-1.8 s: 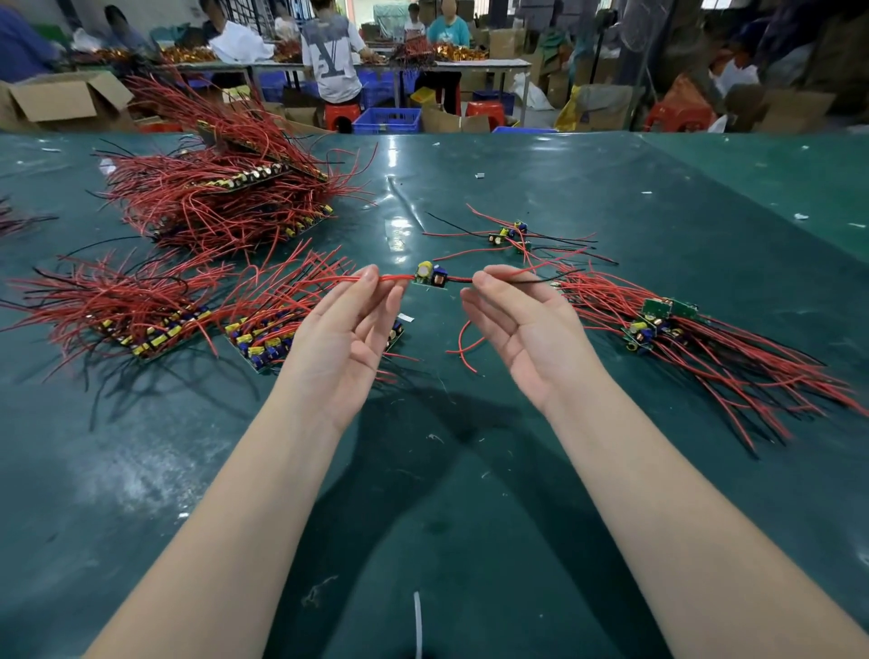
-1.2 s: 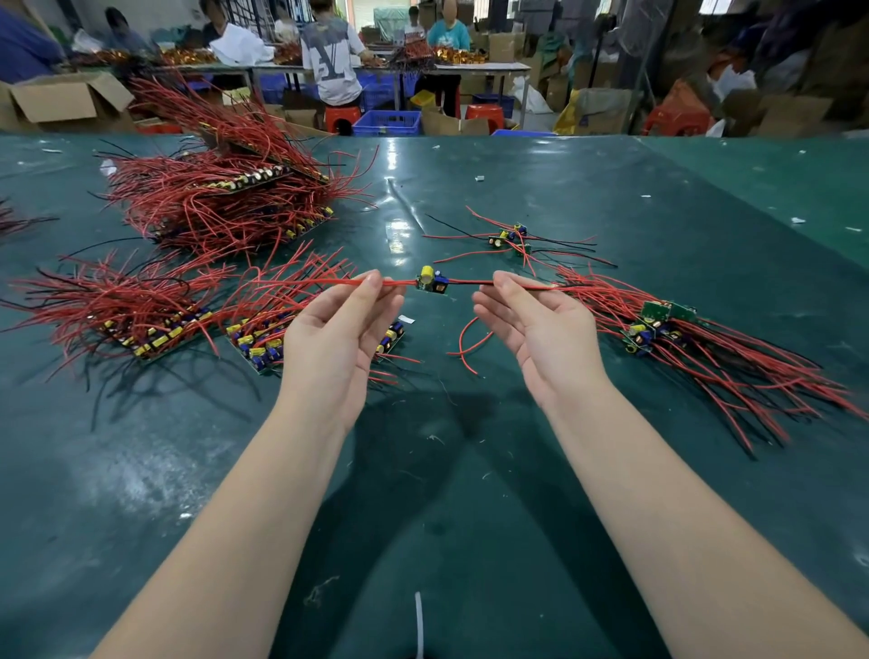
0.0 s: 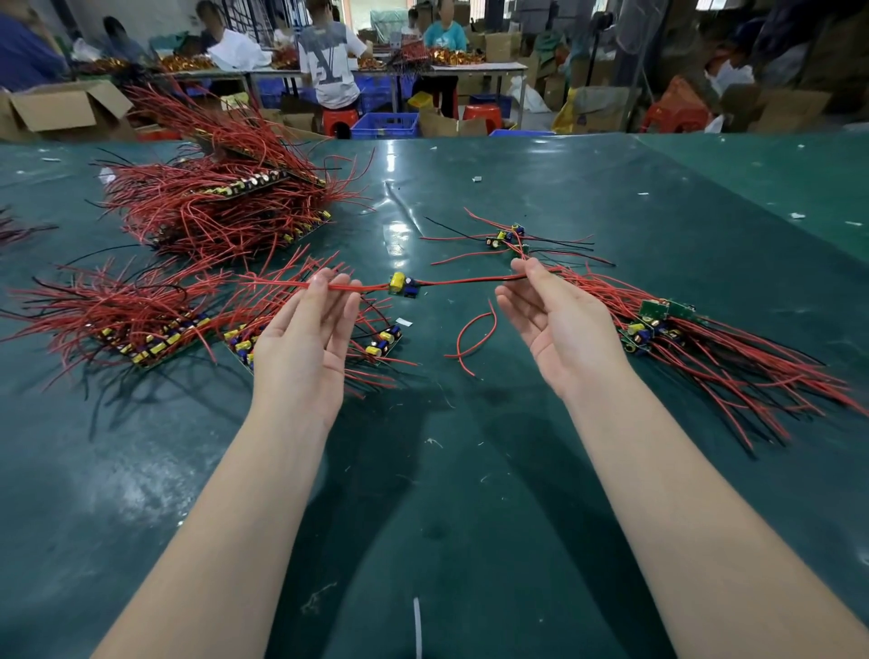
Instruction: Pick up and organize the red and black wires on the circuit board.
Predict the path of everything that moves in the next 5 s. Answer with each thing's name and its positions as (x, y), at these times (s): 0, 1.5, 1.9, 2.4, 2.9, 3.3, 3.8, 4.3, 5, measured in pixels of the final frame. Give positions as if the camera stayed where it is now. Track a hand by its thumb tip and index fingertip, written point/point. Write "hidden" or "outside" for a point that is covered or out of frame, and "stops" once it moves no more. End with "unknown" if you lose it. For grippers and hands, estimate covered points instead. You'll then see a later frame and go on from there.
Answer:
small circuit board with red and black wires: (405, 285) (417, 294) (408, 293) (398, 295) (402, 305) (419, 305) (431, 311) (432, 309) (422, 301)
left hand: (325, 280)/(334, 276) (302, 287)/(309, 285) (284, 293)/(298, 288) (270, 291)/(289, 283) (387, 289)/(401, 291) (407, 301)/(416, 294) (424, 312)/(424, 294) (422, 311)/(425, 293) (409, 302)/(415, 289)
right hand: (524, 265)/(511, 270) (530, 286)/(524, 289) (528, 283)/(523, 288) (511, 277)/(503, 283) (525, 249)/(517, 254) (448, 308)/(450, 279) (450, 308)/(452, 298) (445, 309)/(455, 297) (451, 302)/(464, 295)

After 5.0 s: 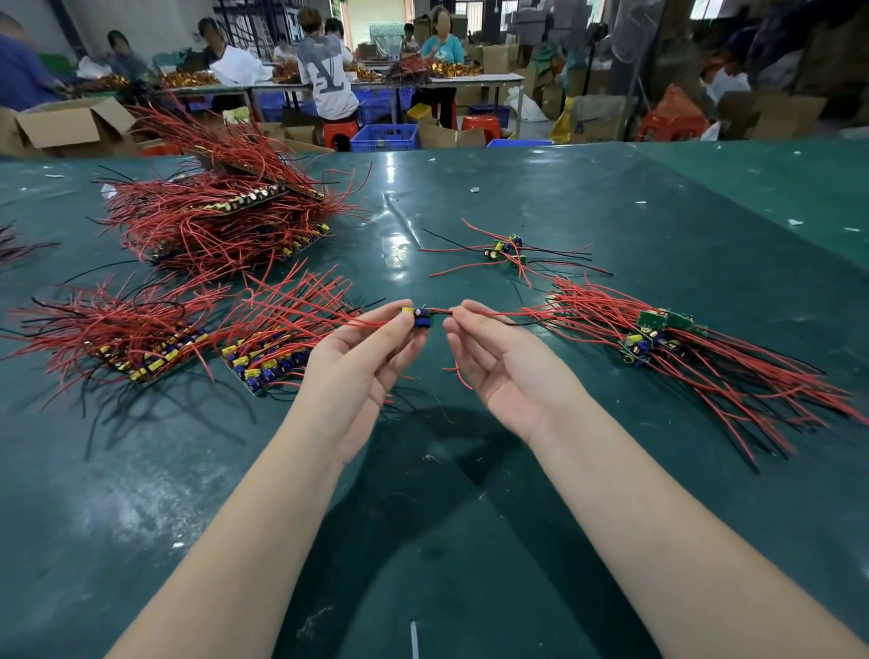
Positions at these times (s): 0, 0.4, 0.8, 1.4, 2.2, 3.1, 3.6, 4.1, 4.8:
small circuit board with red and black wires: (417, 317) (400, 308) (418, 317) (411, 313) (399, 309) (420, 316) (411, 312) (398, 309) (404, 306)
left hand: (404, 318)/(410, 305) (385, 309)/(391, 301) (405, 319)/(412, 306) (396, 314)/(402, 302) (384, 309)/(391, 301) (405, 319)/(410, 307) (397, 316)/(401, 304) (382, 309)/(385, 301) (387, 306)/(392, 300)
right hand: (447, 317)/(459, 310) (461, 308)/(468, 300) (476, 302)/(483, 300) (489, 287)/(489, 283) (513, 277)/(516, 275) (547, 269)/(534, 273) (548, 275)/(532, 279) (528, 295)/(509, 307) (540, 266)/(519, 270)

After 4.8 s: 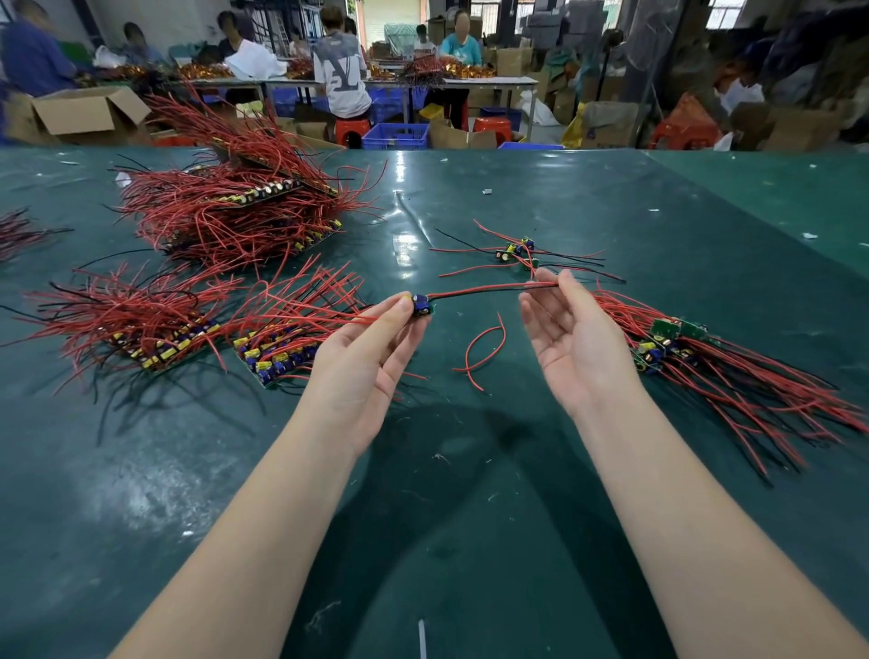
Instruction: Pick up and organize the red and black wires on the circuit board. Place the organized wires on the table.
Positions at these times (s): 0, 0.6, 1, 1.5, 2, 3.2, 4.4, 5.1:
small circuit board with red and black wires: (420, 304) (439, 315) (450, 312) (442, 310) (455, 309) (478, 304) hidden (655, 341)
left hand: (404, 304)/(409, 298) (425, 317)/(435, 304) (399, 306)/(405, 301) (383, 289)/(389, 289) (375, 288)/(379, 292) (301, 282)/(344, 284) (329, 337)/(364, 325) (377, 353)/(381, 333)
right hand: (557, 270)/(536, 273) (447, 323)/(439, 308) (455, 316)/(450, 305) (446, 321)/(441, 305) (457, 317)/(451, 304) (482, 308)/(479, 297) (630, 314)/(632, 303) (539, 314)/(545, 314)

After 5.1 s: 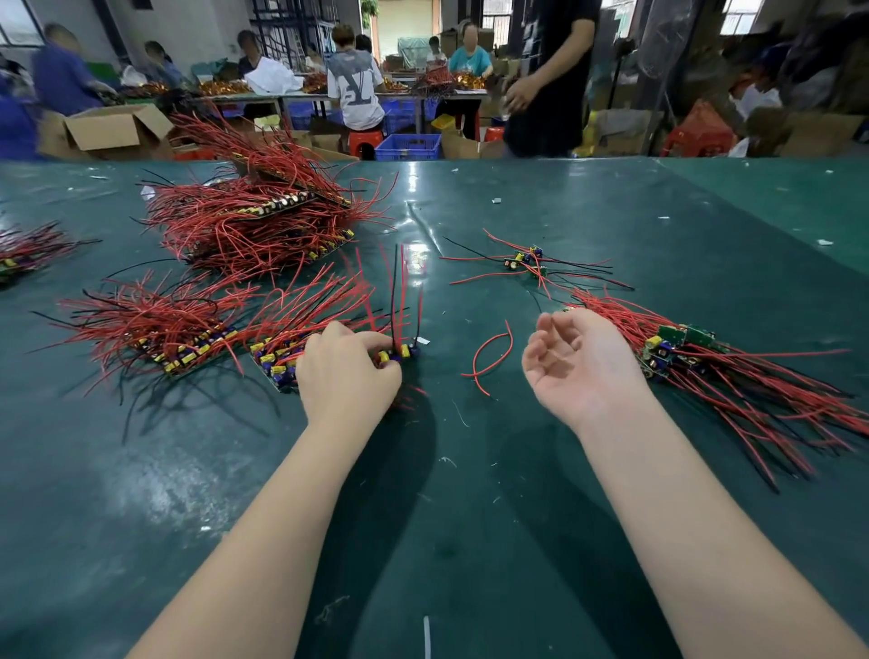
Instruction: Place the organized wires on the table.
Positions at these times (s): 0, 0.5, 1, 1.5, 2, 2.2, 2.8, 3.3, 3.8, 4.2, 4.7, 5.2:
small circuit board with red and black wires: (405, 351) (456, 341) (470, 328) (471, 331) (473, 328) (468, 327) (458, 334) (451, 327) (443, 328) (445, 323) (446, 330) (443, 315)
small circuit board with red and black wires: (386, 356) (431, 338) (449, 331) (451, 335) (377, 323) hidden hidden hidden hidden hidden hidden hidden
left hand: (387, 357)/(391, 338) (437, 330)/(444, 329) (431, 323)/(418, 310) (441, 332)/(450, 331) (389, 325)/(375, 306) (387, 315)/(351, 267) (451, 338)/(450, 327) (428, 322)/(432, 316) (417, 318)/(418, 314) (416, 316)/(418, 314) (422, 318)/(414, 310) (419, 313)/(403, 316)
right hand: (544, 319)/(550, 319) (459, 332)/(465, 325) (463, 327)/(460, 324) (468, 328)/(458, 329) (477, 324)/(470, 327) (464, 328)/(464, 322) (465, 328)/(460, 317) (468, 314)/(461, 311) (459, 330)/(466, 321) (465, 324)/(481, 322) (465, 329)/(480, 325) (462, 320)/(477, 317)

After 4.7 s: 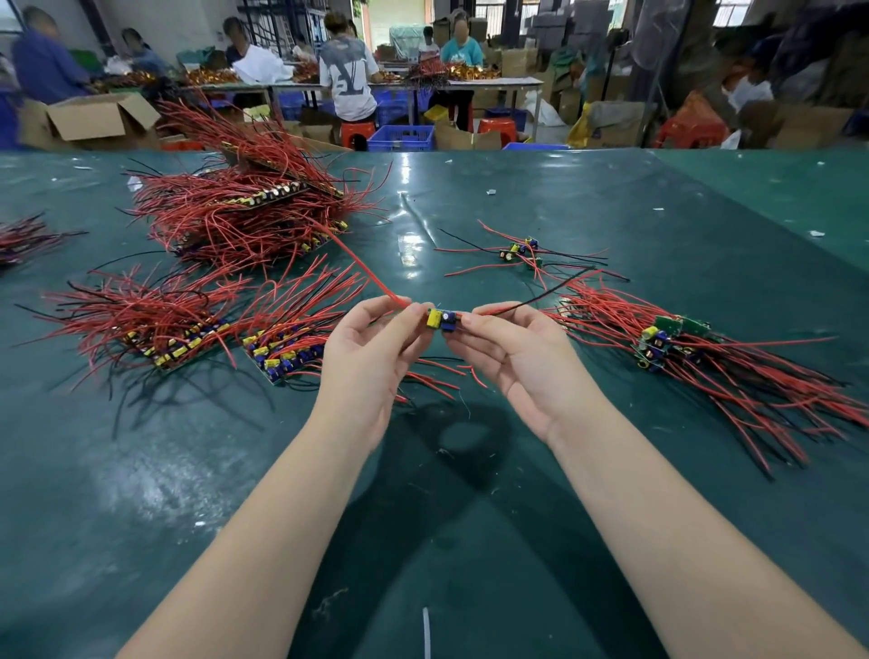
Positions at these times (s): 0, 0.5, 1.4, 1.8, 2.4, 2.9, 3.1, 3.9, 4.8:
small circuit board with red and black wires: (443, 321) (440, 306) (429, 304) (438, 313) (448, 312) (440, 314) (451, 323) (433, 321) (420, 321)
left hand: (418, 309)/(410, 301) (415, 304)/(399, 307) (405, 304)/(391, 306) (424, 309)/(397, 307) (438, 316)/(427, 299) (428, 314)/(422, 295) (441, 326)/(439, 301) (423, 323)/(421, 307) (410, 318)/(402, 308)
right hand: (461, 320)/(476, 316) (459, 311)/(474, 307) (476, 308)/(481, 304) (465, 316)/(484, 310) (477, 301)/(498, 300) (475, 306)/(484, 285) (483, 301)/(494, 285) (493, 300)/(496, 295) (527, 281)/(523, 278)

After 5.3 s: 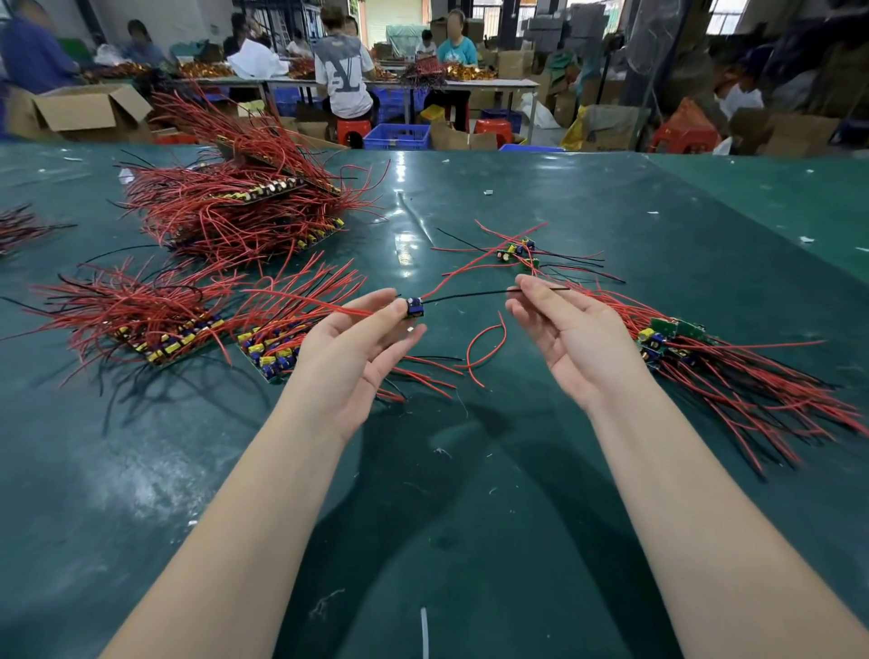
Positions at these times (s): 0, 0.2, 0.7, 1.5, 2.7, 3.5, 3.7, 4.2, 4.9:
small circuit board with red and black wires: (411, 308) (412, 313) (432, 330) (429, 305) (405, 299) (441, 322) (447, 311) (453, 301) (459, 308)
left hand: (401, 307)/(395, 298) (401, 309)/(400, 300) (423, 328)/(422, 318) (413, 305)/(417, 289) (391, 296)/(393, 285) (430, 320)/(430, 306) (406, 304)/(423, 294) (408, 296)/(421, 292) (367, 288)/(378, 286)
right hand: (522, 284)/(515, 282) (517, 288)/(509, 282) (522, 286)/(512, 286) (497, 314)/(492, 317) (511, 285)/(501, 282) (451, 323)/(436, 316) (455, 315)/(446, 308) (461, 302)/(446, 298) (466, 309)/(453, 307)

